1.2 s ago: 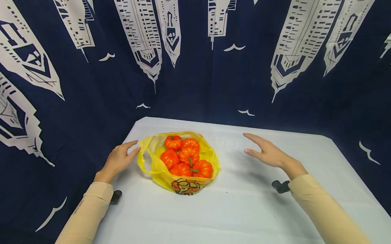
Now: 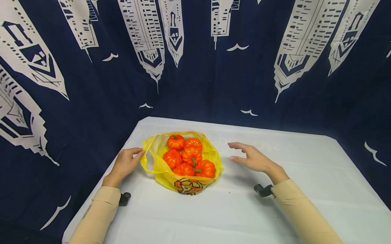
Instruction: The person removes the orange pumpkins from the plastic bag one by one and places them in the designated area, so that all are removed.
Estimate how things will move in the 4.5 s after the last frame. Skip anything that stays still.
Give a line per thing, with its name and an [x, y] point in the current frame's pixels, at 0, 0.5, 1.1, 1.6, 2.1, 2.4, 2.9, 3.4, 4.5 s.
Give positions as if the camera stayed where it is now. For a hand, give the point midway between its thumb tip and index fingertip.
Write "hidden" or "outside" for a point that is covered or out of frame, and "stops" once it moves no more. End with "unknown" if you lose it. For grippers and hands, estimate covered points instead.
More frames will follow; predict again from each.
small orange pumpkin: [205, 169] [205, 169] [205, 169] [205, 169] [205, 169] [205, 169] [206, 169] [207, 169] [212, 165]
right hand: [233, 151] [226, 158] [221, 161] [218, 165] [216, 163] [214, 165] [212, 166] [211, 167] [219, 160]

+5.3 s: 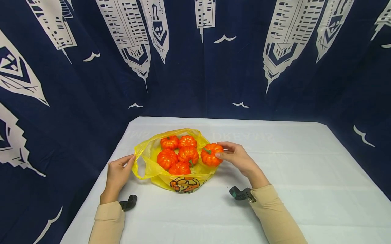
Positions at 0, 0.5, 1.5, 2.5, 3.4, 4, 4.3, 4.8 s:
small orange pumpkin: [212, 155] [215, 152] [224, 145] [233, 143] [237, 146] stops
right hand: [220, 150] [223, 147] [233, 141] [243, 139] [247, 143] stops

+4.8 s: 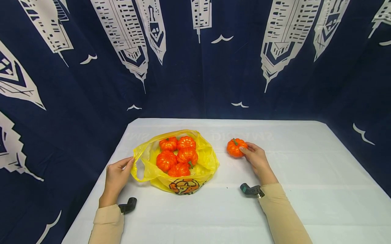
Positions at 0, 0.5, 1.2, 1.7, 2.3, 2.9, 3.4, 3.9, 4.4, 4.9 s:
right hand: [247, 145] [248, 145] [250, 143] [250, 138] [243, 134] [217, 141] [207, 144] [202, 143] [196, 145] [192, 147]

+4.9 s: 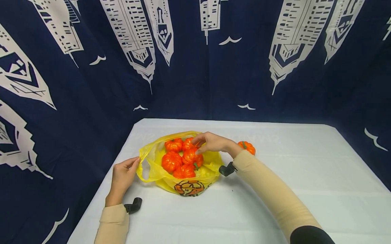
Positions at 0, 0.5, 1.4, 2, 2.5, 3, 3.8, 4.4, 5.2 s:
small orange pumpkin: [193, 158] [193, 158] [192, 158] [192, 158] [192, 159] [192, 157] [194, 150] [199, 144] [211, 140]
right hand: [197, 149] [196, 151] [193, 154] [192, 155] [193, 155] [193, 151] [199, 143] [206, 137] [220, 133]

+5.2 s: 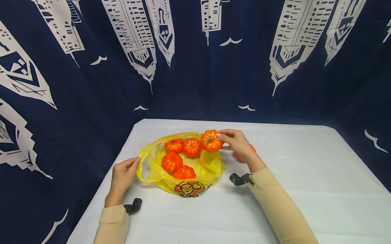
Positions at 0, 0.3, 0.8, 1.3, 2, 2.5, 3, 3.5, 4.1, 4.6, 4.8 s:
small orange pumpkin: [211, 141] [217, 141] [224, 143] [229, 142] [241, 141] [252, 139] [265, 138] [275, 139] [276, 144] [274, 149] [274, 149]
right hand: [220, 134] [227, 134] [236, 136] [241, 135] [253, 135] [264, 133] [279, 134] [290, 136] [289, 140] [286, 144] [286, 145]

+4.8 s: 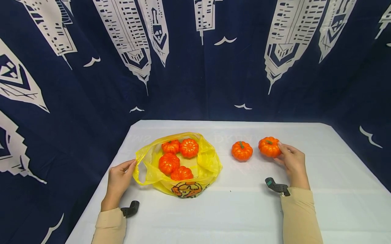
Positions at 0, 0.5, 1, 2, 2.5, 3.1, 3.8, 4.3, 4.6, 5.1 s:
right hand: [283, 143] [283, 145] [284, 146] [284, 147] [286, 148] [289, 147] [289, 138] [276, 133] [267, 133] [254, 134]

